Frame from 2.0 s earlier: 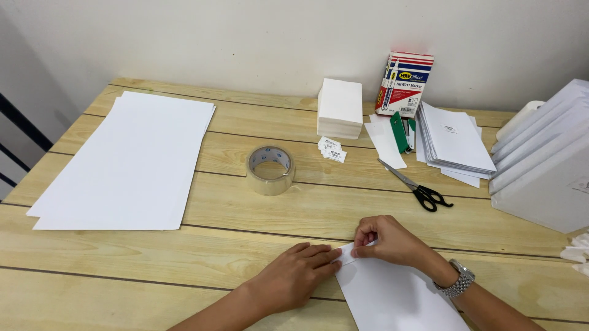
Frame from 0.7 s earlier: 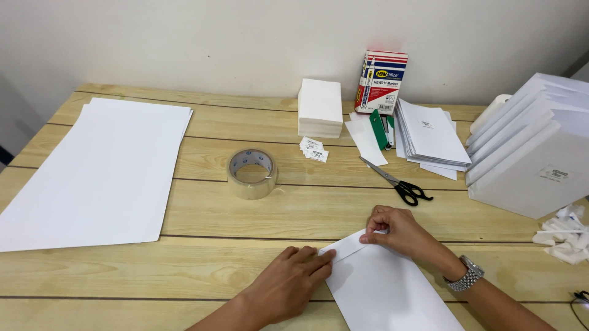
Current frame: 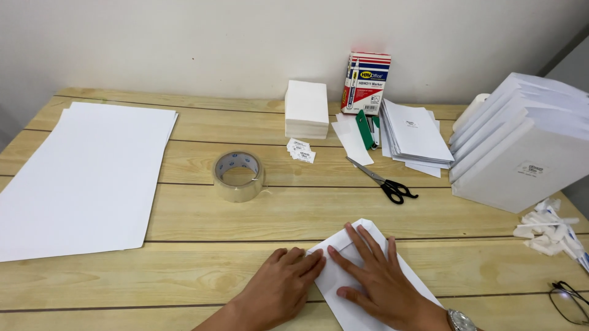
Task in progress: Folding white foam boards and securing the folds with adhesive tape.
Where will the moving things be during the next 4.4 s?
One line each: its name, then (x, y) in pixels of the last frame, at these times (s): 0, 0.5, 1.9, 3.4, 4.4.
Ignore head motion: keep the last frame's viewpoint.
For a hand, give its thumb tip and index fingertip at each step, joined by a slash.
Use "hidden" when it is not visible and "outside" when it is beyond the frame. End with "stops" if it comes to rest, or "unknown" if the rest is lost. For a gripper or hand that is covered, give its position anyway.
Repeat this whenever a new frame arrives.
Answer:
white folded foam board: (379, 283) (380, 282) (332, 290) (367, 293) (358, 303)
left hand: (307, 289)/(323, 258) (308, 288)/(322, 260) (295, 241)/(287, 257) (310, 285)/(315, 249) (306, 302)/(301, 265)
right hand: (337, 290)/(328, 249) (360, 269)/(351, 235) (371, 231)/(363, 231) (372, 230)/(363, 223) (325, 253)/(330, 248)

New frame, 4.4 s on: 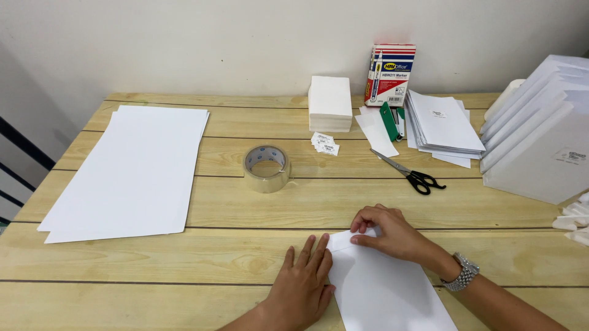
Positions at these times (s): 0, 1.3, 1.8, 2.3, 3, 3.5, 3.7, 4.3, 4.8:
white folded foam board: (385, 289) (388, 286) (387, 286) (385, 282) (385, 281) (383, 282) (366, 280) (359, 288) (359, 289)
left hand: (334, 287)/(328, 252) (345, 299)/(333, 246) (347, 300)/(333, 246) (348, 300)/(332, 246) (346, 306)/(331, 246) (342, 286)/(332, 242) (331, 262)/(324, 229) (322, 235)/(317, 241) (324, 234)/(321, 236)
right hand: (351, 240)/(356, 236) (386, 231)/(382, 225) (374, 231)/(381, 224) (375, 233)/(381, 222) (380, 266)/(385, 229) (390, 239)/(392, 228) (389, 235)/(396, 233) (389, 227)/(392, 234) (414, 221)/(399, 236)

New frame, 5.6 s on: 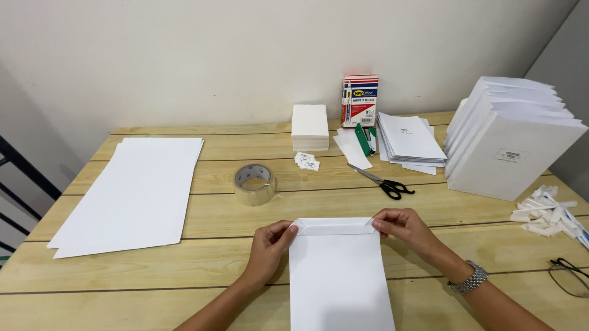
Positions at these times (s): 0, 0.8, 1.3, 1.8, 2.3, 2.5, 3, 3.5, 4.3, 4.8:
white folded foam board: (339, 276) (387, 263) (384, 258) stops
left hand: (296, 227)/(306, 232) (331, 296)/(334, 258) (333, 297)/(334, 259) (332, 296)/(332, 258) (338, 292)/(335, 253) stops
right hand: (374, 223)/(372, 232) (355, 206)/(354, 209) (345, 217)/(353, 217) (350, 219)/(358, 218) (350, 219)/(359, 220) (351, 220)/(357, 212) (361, 252)/(340, 242) (370, 229)/(361, 223) (352, 220)/(359, 218) (352, 221)/(360, 218)

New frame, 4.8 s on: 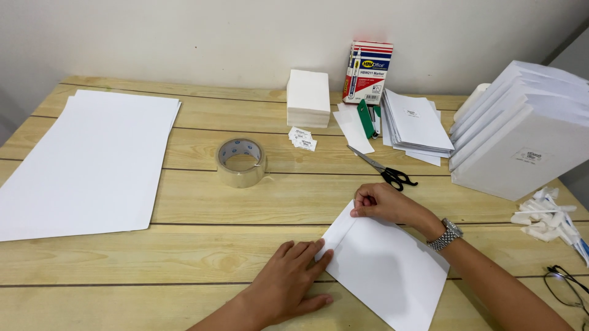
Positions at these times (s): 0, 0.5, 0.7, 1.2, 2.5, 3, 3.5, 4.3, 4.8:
white folded foam board: (387, 260) (386, 261) (386, 262) (385, 265) (331, 274) (331, 270) (330, 271) (333, 269) (340, 262)
left hand: (333, 299)/(330, 254) (320, 288)/(331, 253) (320, 289)/(331, 254) (322, 289)/(330, 255) (294, 221)/(293, 233) (291, 216)/(288, 229) (292, 218)/(287, 232) (284, 213)/(285, 234) (242, 188)/(249, 166)
right hand: (351, 215)/(361, 213) (365, 255)/(329, 235) (363, 255)/(334, 232) (379, 244)/(361, 217) (378, 203)/(370, 201) (385, 202)/(371, 211) (374, 217)/(371, 223) (370, 211)/(368, 218) (363, 212)/(367, 207)

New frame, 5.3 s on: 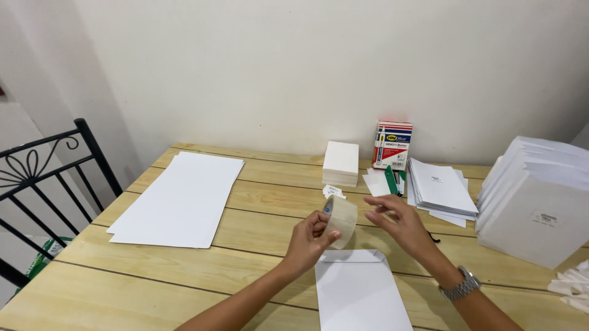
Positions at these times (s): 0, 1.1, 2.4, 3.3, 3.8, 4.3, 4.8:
roll of clear tape: (340, 222) (337, 226) (332, 232) (328, 235) (325, 238) (320, 238) (320, 237)
black-handled scissors: (405, 224) (405, 224) (405, 224) (407, 227) (410, 236) (393, 191) (371, 189)
strip of clear tape: hidden (348, 198) (337, 185) (346, 187) (337, 182) (333, 177) (330, 177)
left hand: (341, 232)/(334, 226) (349, 232)/(338, 212) (341, 189)/(334, 180) (343, 177)/(338, 179) (335, 173)/(330, 177) (327, 162)/(332, 179) (326, 162)/(333, 179)
right hand: (368, 214)/(364, 200) (352, 192)/(355, 193) (351, 179)/(349, 181) (420, 236)/(418, 227) (420, 252)/(420, 240) (413, 225)/(396, 187) (391, 214)/(377, 186)

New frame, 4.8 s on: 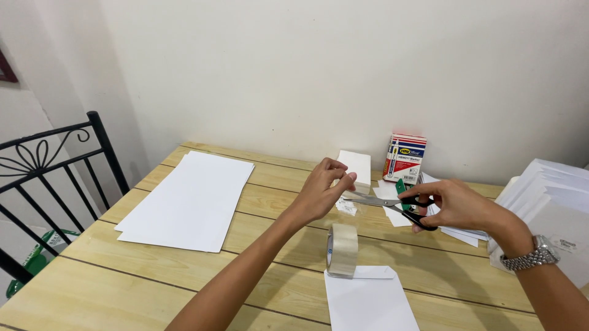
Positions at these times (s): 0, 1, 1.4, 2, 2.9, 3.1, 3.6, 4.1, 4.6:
white folded foam board: (370, 310) (370, 310) (370, 310) (370, 310) (370, 310) (370, 310) (374, 310) (391, 292) (392, 295)
roll of clear tape: (342, 251) (343, 249) (343, 247) (335, 238) (302, 226) (295, 223) stops
black-handled scissors: (393, 203) (393, 198) (396, 199) (389, 216) (409, 242) (409, 243) (402, 239) stops
strip of clear tape: (354, 189) (307, 201) (317, 203) (320, 197) (310, 190) (310, 195) (333, 220) (361, 250) (374, 256)
left hand: (352, 173)/(356, 191) (346, 234)/(303, 207) (341, 246)/(316, 210) (326, 248)/(316, 207) (290, 240)/(303, 199) (284, 239)/(305, 202) (312, 247)/(320, 217) (331, 254)/(352, 258) (341, 246)/(365, 257)
right hand: (412, 231)/(399, 201) (407, 221)/(399, 198) (405, 223)/(399, 201) (395, 238)/(387, 219) (414, 263)/(419, 254) (416, 262)/(421, 257) (387, 312)/(386, 272) (394, 294)/(386, 267) (381, 253)/(385, 258)

